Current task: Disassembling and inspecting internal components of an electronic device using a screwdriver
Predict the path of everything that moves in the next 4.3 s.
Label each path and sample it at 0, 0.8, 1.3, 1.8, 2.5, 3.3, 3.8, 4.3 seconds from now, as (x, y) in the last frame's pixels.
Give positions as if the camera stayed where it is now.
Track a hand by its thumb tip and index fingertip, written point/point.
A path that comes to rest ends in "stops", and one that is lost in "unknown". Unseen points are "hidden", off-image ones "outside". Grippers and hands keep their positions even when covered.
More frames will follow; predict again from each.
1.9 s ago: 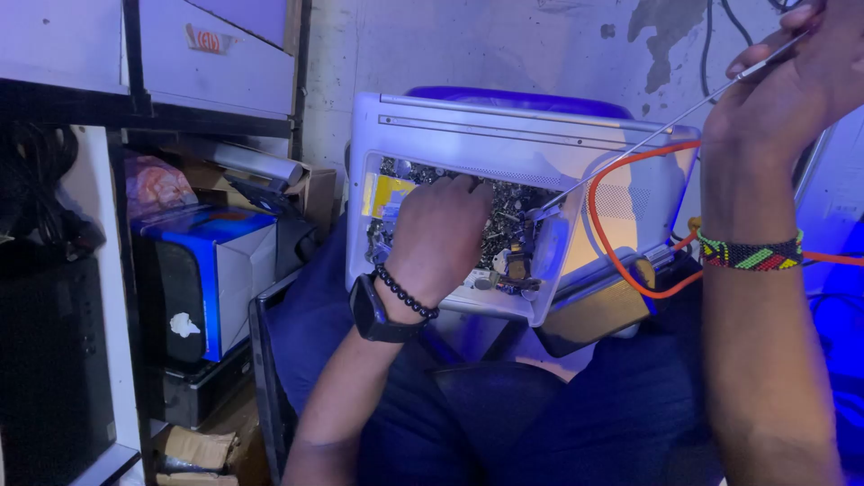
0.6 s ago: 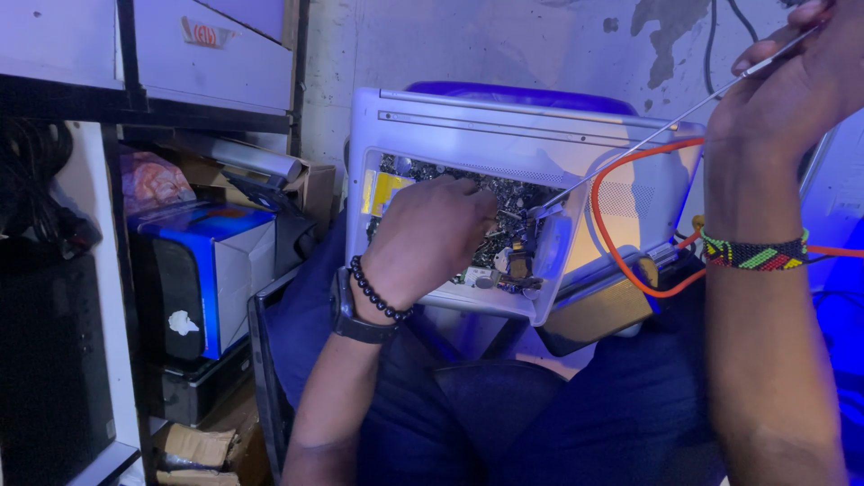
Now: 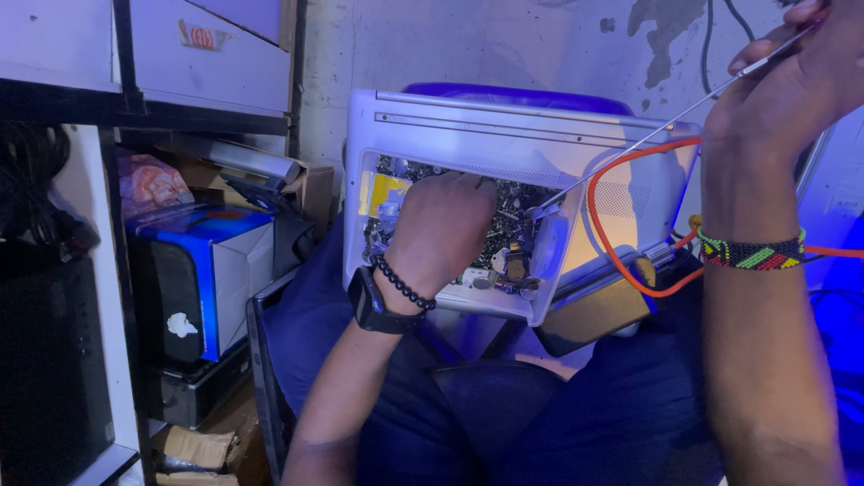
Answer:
long red-handled screwdriver: (691, 108) (690, 106) (689, 105) (690, 105) (695, 87) (651, 114) stops
left hand: (465, 214)/(478, 212) (466, 243)/(473, 237) (508, 234)/(504, 238) (509, 227)/(509, 237) (491, 242)/(491, 240) (465, 228)/(490, 227) (505, 227)/(486, 227) (458, 230)/(481, 223)
right hand: outside/(813, 23) outside/(824, 13) outside outside outside outside stops

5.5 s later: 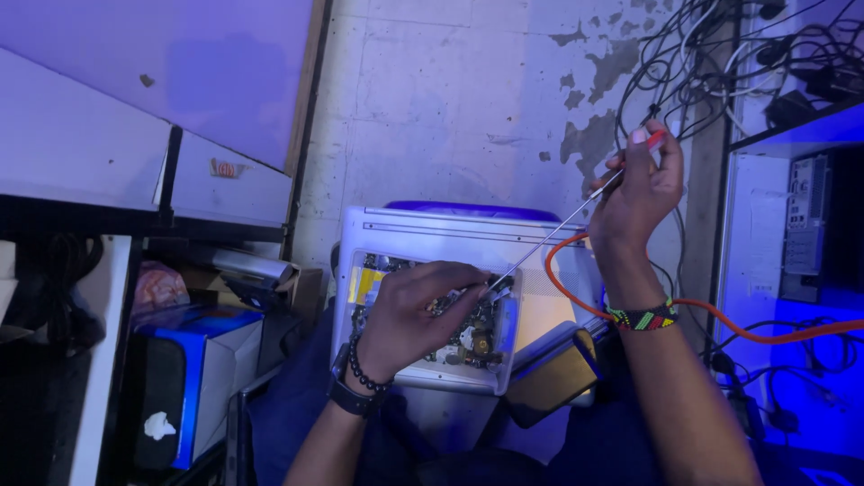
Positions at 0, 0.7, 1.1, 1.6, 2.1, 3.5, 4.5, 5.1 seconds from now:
left hand: (485, 291)/(490, 283) (485, 297)/(491, 294) (468, 283)/(487, 279) (444, 290)/(478, 291) (481, 286)/(482, 276) (486, 283)/(488, 273) (482, 287)/(476, 275) (463, 330)/(452, 324)

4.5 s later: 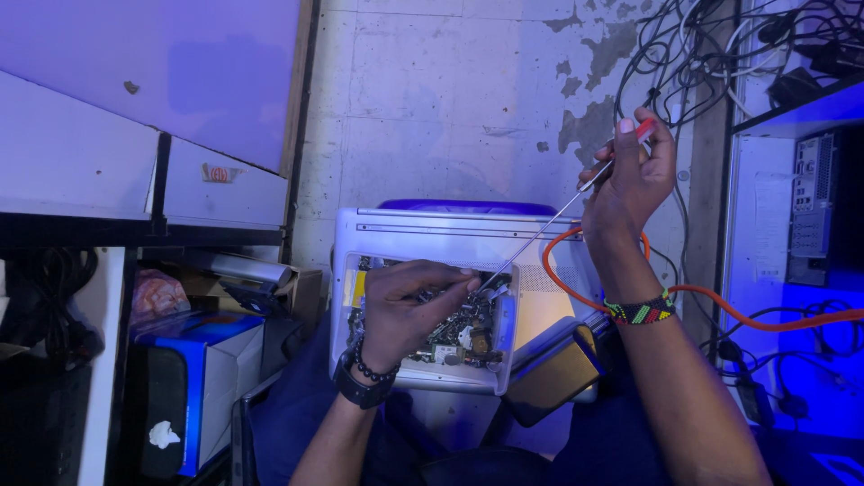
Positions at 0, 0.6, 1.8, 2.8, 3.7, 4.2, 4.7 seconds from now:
long red-handled screwdriver: (566, 208) (572, 203) (584, 199) stops
left hand: (477, 287)/(470, 275) (460, 330)/(450, 324) (408, 318)/(442, 303) (431, 334)/(436, 325) (413, 323)/(426, 318) (418, 322)/(432, 322) (424, 320)/(440, 315)

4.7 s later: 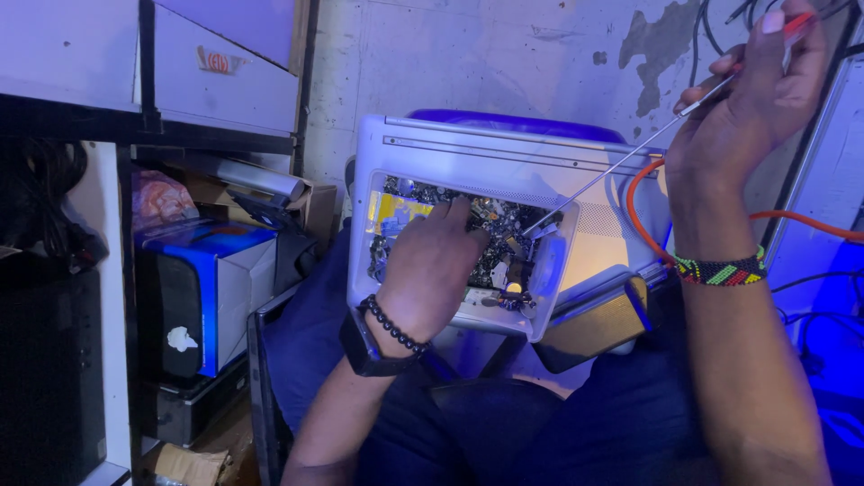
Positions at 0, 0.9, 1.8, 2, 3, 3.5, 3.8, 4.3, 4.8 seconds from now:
left hand: (453, 255)/(471, 251) (442, 257)/(502, 216) (441, 244)/(469, 237) (443, 239)/(464, 234) (438, 238)/(443, 240) (433, 248)/(443, 249) (440, 235)/(454, 234) (426, 247)/(441, 246) (435, 263)/(454, 246)
right hand: (777, 19)/(786, 6) (772, 19)/(774, 16) (770, 19)/(776, 14) (767, 21)/(777, 13) (765, 18)/(775, 9) (765, 22)/(773, 14) (761, 22)/(773, 16) (761, 24)/(774, 20) (757, 22)/(766, 26)

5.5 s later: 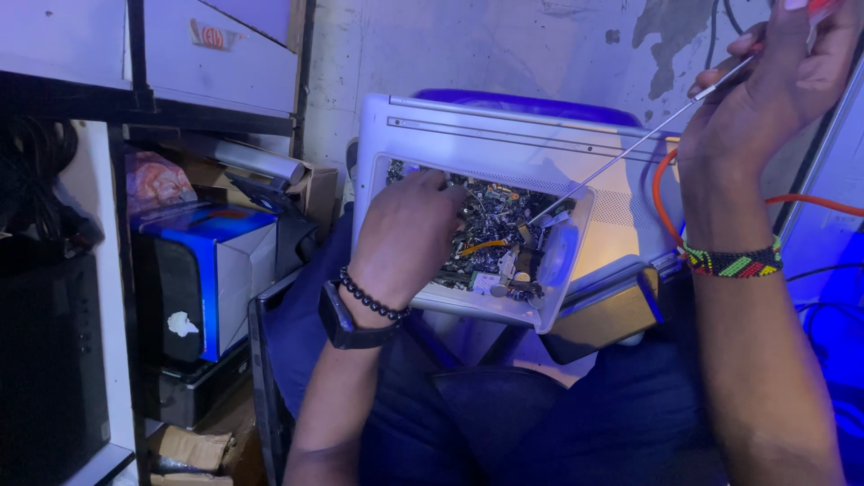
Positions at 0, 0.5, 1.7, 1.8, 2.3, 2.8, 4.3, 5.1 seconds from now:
long red-handled screwdriver: (682, 111) (682, 111) (679, 113) (679, 113) (681, 112) (680, 112) (669, 122) (846, 98)
left hand: (454, 224)/(455, 212) (458, 253)/(475, 256) (432, 229)/(455, 221) (437, 234)/(461, 228) (446, 223)/(454, 226) (442, 224)/(452, 225) (469, 230)/(494, 203) (610, 167)/(613, 159)
right hand: outside/(799, 1) (787, 3)/(800, 1) (789, 2)/(786, 14) outside/(789, 19) outside/(793, 15) (792, 3)/(794, 15) (806, 6)/(791, 28) outside

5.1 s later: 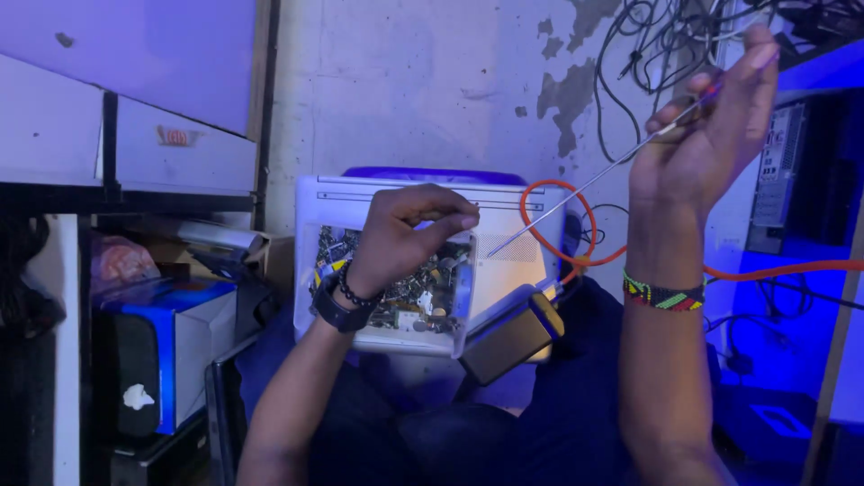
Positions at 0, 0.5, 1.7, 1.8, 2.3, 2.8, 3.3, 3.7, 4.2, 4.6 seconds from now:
long red-handled screwdriver: (625, 157) (783, 216) (694, 246) (695, 250) (670, 201) (737, 211) (719, 217) (692, 218) (662, 214) (641, 207)
tiny screw: (477, 209) (483, 225) (485, 234) (486, 234) (459, 222) (536, 226) (545, 224) (520, 229) (512, 222) (520, 218)
left hand: (472, 219)/(473, 212) (481, 232)/(478, 222) (477, 239)/(474, 228) (479, 241)/(472, 229) (457, 224)/(446, 223) (475, 215)/(477, 189) (545, 304)/(575, 258) (541, 297)/(573, 265) (586, 348)/(581, 277) (584, 350)/(580, 277)
right hand: (769, 60)/(752, 28) outside outside outside/(862, 263) outside/(829, 185) outside outside/(845, 214) (808, 209)/(789, 207) (731, 197)/(752, 192) (686, 176)/(760, 166)

